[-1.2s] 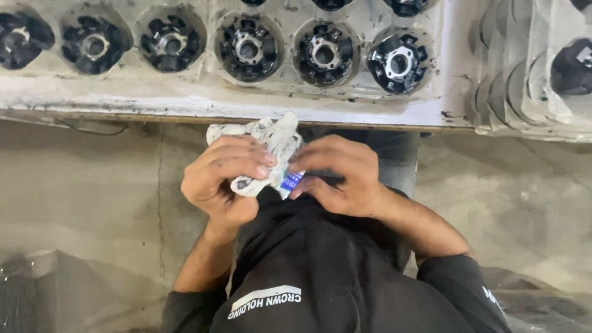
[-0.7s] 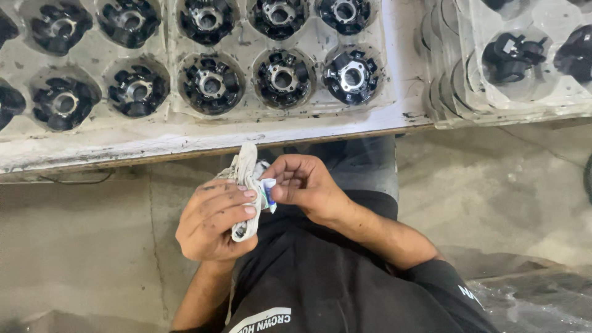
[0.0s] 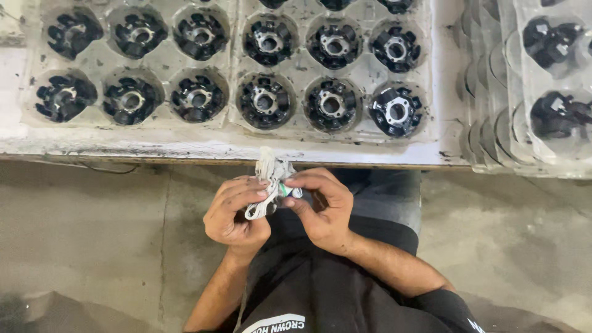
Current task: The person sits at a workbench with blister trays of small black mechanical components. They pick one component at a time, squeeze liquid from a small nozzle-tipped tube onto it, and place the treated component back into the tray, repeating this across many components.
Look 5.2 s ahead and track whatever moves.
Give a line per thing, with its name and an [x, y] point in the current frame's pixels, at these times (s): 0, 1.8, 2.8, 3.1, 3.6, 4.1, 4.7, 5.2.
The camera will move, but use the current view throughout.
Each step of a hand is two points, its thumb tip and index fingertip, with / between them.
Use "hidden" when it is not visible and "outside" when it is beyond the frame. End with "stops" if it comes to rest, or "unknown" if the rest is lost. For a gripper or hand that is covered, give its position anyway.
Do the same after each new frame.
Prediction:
white stained cloth rag: [266, 180] outside stops
white nozzle-tipped glue tube: [289, 191] [320, 159] [435, 192] [466, 198] outside outside [479, 193] [459, 177]
small black round coil component: hidden hidden [571, 132] [571, 132] [554, 134] [543, 136] [437, 144] [331, 72]
right hand: [286, 200]/[291, 183] [331, 163]/[331, 145] [432, 203]/[441, 190] [461, 204]/[474, 196] outside outside [482, 194]/[512, 206] [462, 184]/[488, 192]

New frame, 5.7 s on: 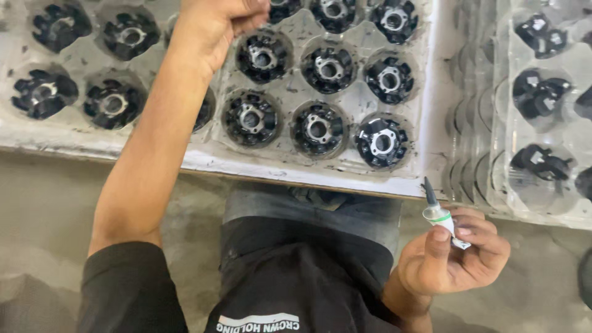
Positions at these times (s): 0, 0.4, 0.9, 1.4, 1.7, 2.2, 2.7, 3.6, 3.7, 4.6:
white nozzle-tipped glue tube: [438, 218] [447, 221] [409, 205] [397, 195] [391, 196] [386, 206] [399, 230] [388, 224] [388, 224] [402, 226]
small black round coil component: [358, 85] [390, 69] [344, 157] [331, 164] [330, 165] [288, 104] [352, 173] [355, 183] [355, 183] [364, 197]
right hand: [445, 228]/[467, 236] [447, 229]/[472, 242] [408, 213]/[435, 220] [393, 203]/[423, 199] [388, 201]/[407, 206] [383, 211]/[406, 218] [393, 232]/[424, 241] [391, 220]/[408, 235] [390, 220]/[407, 236] [400, 228]/[427, 239]

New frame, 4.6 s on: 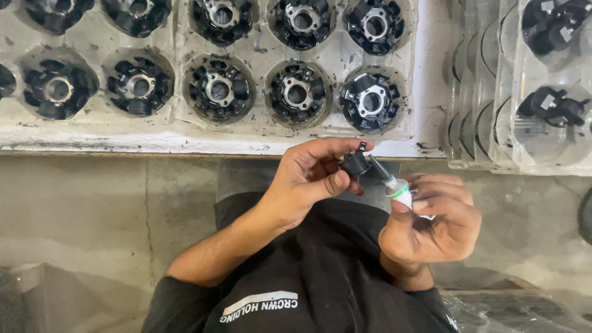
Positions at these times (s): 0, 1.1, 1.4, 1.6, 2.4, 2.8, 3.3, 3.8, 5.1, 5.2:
white nozzle-tipped glue tube: [399, 191] [413, 191] [494, 239] [533, 266] [536, 251] [531, 227] [511, 218] [421, 196] [405, 201] [404, 202]
small black round coil component: [355, 163] [344, 134] [411, 96] [517, 111] [541, 153] stops
small black round coil component: [545, 102] [545, 102] [545, 102] [545, 102] hidden hidden [522, 96] [388, 151] [374, 155] [374, 155]
left hand: [346, 177]/[357, 143] [346, 156]/[347, 117] [399, 122]/[418, 72] [487, 124]/[538, 91] [508, 111]/[524, 94] [515, 92]/[536, 80] [498, 123]/[506, 78] [375, 164]/[396, 132] [367, 172]/[385, 134] [368, 173]/[385, 134]
right hand: [396, 193]/[427, 203] [411, 191]/[440, 199] [500, 243]/[523, 257] [539, 274]/[564, 289] [546, 255]/[559, 268] [533, 231]/[555, 247] [505, 225]/[544, 233] [411, 195]/[440, 215] [400, 194]/[424, 214] [400, 195]/[424, 214]

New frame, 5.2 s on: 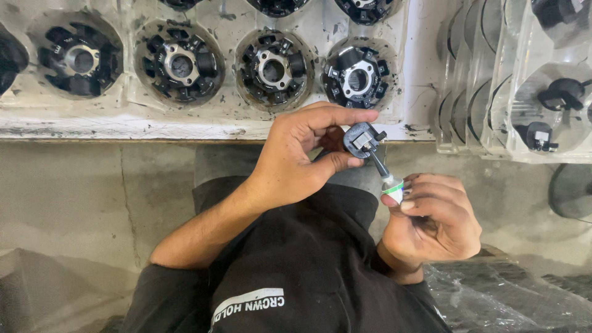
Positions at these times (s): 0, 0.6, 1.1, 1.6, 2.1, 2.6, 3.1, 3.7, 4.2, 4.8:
white nozzle-tipped glue tube: [392, 189] [405, 190] [425, 190] [448, 202] [413, 201] [405, 202] [404, 204] [395, 207] [450, 226] [478, 258]
small black round coil component: [361, 140] [366, 151] [367, 159] [368, 162] [370, 170] [368, 178] [368, 178] [361, 176] [377, 169] [460, 122]
left hand: [354, 158]/[374, 116] [362, 171]/[375, 129] [354, 170]/[372, 138] [351, 168]/[373, 146] [351, 172]/[384, 159] [351, 177]/[383, 168] [349, 178]/[382, 169] [340, 176]/[377, 168] [377, 190]/[379, 145] [444, 137]/[475, 100]
right hand: [388, 181]/[412, 203] [402, 189]/[431, 205] [413, 195]/[455, 203] [454, 214]/[473, 210] [415, 201]/[435, 209] [398, 199]/[423, 208] [398, 200]/[420, 211] [392, 201]/[412, 213] [452, 232]/[470, 236] [484, 263]/[511, 281]

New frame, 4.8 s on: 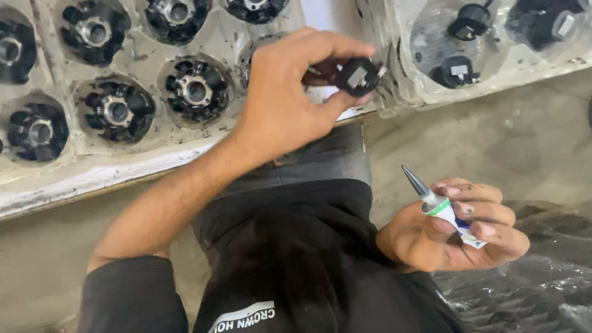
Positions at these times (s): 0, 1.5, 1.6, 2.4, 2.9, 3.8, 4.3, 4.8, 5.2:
white nozzle-tipped glue tube: [439, 209] [437, 192] [420, 188] [362, 188] [364, 185] [367, 174] [358, 177] [344, 189] [349, 188]
small black round coil component: [358, 77] [424, 37] stops
small black round coil component: [471, 22] [418, 57] [349, 97] [306, 143] [312, 147] [315, 153] [305, 155] [307, 161] [304, 165]
left hand: [362, 97]/[366, 51] [412, 77]/[417, 35] [347, 125]/[336, 82] [302, 160]/[307, 116] [310, 168]/[315, 120] [318, 175]/[324, 129] [294, 168]/[317, 137] [295, 173]/[321, 148] [291, 173]/[325, 150]
right hand: [442, 213]/[482, 225] [437, 206]/[463, 197] [419, 201]/[444, 198] [355, 188]/[390, 195] [360, 184]/[393, 190] [359, 182]/[402, 181] [343, 182]/[383, 183] [328, 193]/[363, 195] [332, 185]/[365, 191]

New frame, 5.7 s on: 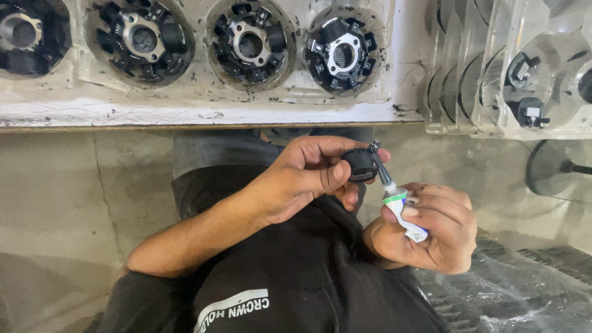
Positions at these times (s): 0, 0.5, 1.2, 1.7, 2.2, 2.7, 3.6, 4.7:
white nozzle-tipped glue tube: [396, 201] [414, 204] [472, 230] [475, 218] [463, 202] [463, 197] [401, 186] [394, 195]
small black round coil component: [360, 164] [357, 160] [545, 52] [552, 83] stops
small black round coil component: hidden hidden hidden hidden hidden hidden [337, 134] [344, 149]
left hand: [345, 167]/[376, 155] [346, 168]/[366, 142] [538, 77]/[525, 30] [555, 71]/[523, 24] [489, 30]/[471, 7] [489, 6]/outside [340, 157]/[341, 111] [347, 178]/[351, 128]
right hand: [383, 192]/[410, 207] [408, 201]/[434, 208] [473, 236]/[486, 239] [477, 220]/[488, 226] [462, 202]/[479, 207] [462, 204]/[470, 198] [404, 201]/[413, 190] [394, 205]/[413, 206]

